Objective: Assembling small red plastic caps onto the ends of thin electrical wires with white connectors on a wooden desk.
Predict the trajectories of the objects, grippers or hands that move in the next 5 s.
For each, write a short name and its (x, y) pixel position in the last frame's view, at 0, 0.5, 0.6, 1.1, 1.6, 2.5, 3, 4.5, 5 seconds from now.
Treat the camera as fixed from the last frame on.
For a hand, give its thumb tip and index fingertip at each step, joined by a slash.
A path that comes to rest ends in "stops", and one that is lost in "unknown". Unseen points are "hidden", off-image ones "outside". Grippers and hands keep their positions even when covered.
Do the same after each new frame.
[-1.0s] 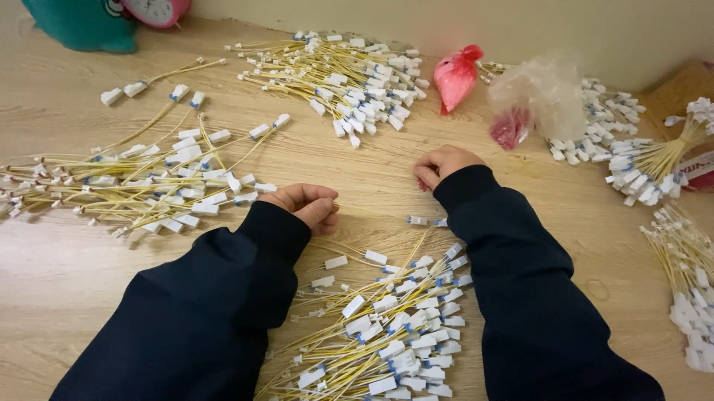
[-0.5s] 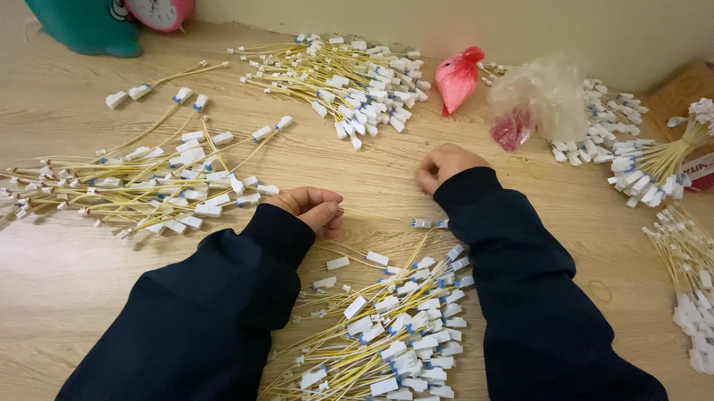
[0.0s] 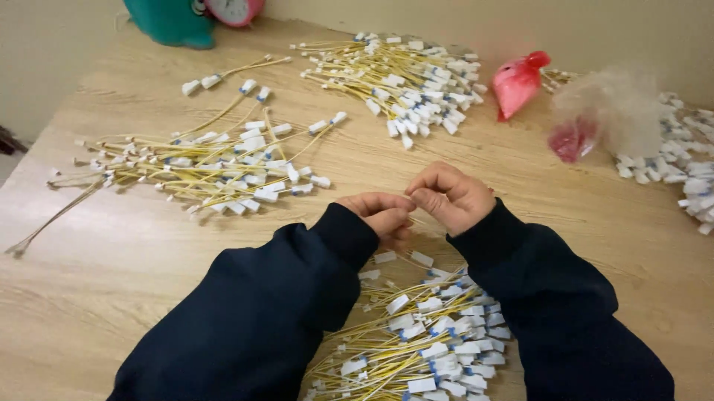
yellow wire with white connectors: (417, 219) (412, 219) (412, 220) (405, 213) (405, 215) (400, 205) stops
left hand: (407, 215)/(409, 209) (402, 207)/(402, 206) (401, 207)/(401, 205) (397, 205)/(397, 203) (398, 210)/(398, 205) (393, 202)/(389, 187) (393, 204)/(386, 185) (393, 202)/(387, 173) (391, 201)/(386, 169)
right hand: (416, 186)/(411, 187) (405, 200)/(403, 196) (405, 200)/(403, 196) (403, 207)/(403, 201) (404, 208)/(403, 203) (403, 200)/(398, 198) (401, 199)/(400, 202) (405, 201)/(401, 191) (403, 197)/(400, 189)

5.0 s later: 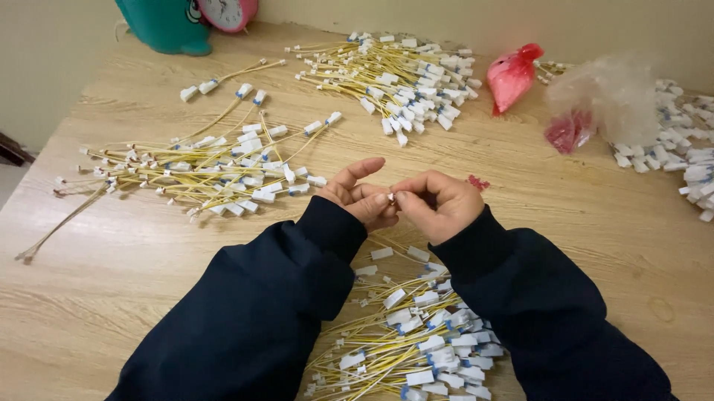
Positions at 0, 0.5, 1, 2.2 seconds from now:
yellow wire with white connectors: (392, 199) (395, 205) (374, 238) (391, 248)
yellow wire with white connectors: hidden hidden (361, 186) (411, 198)
left hand: (386, 199)/(381, 168) (390, 203)/(382, 165) (318, 174)/(324, 158) (366, 196)/(366, 189)
right hand: (397, 194)/(394, 187) (398, 201)/(396, 192) (403, 254)/(407, 238) (462, 211)/(466, 206)

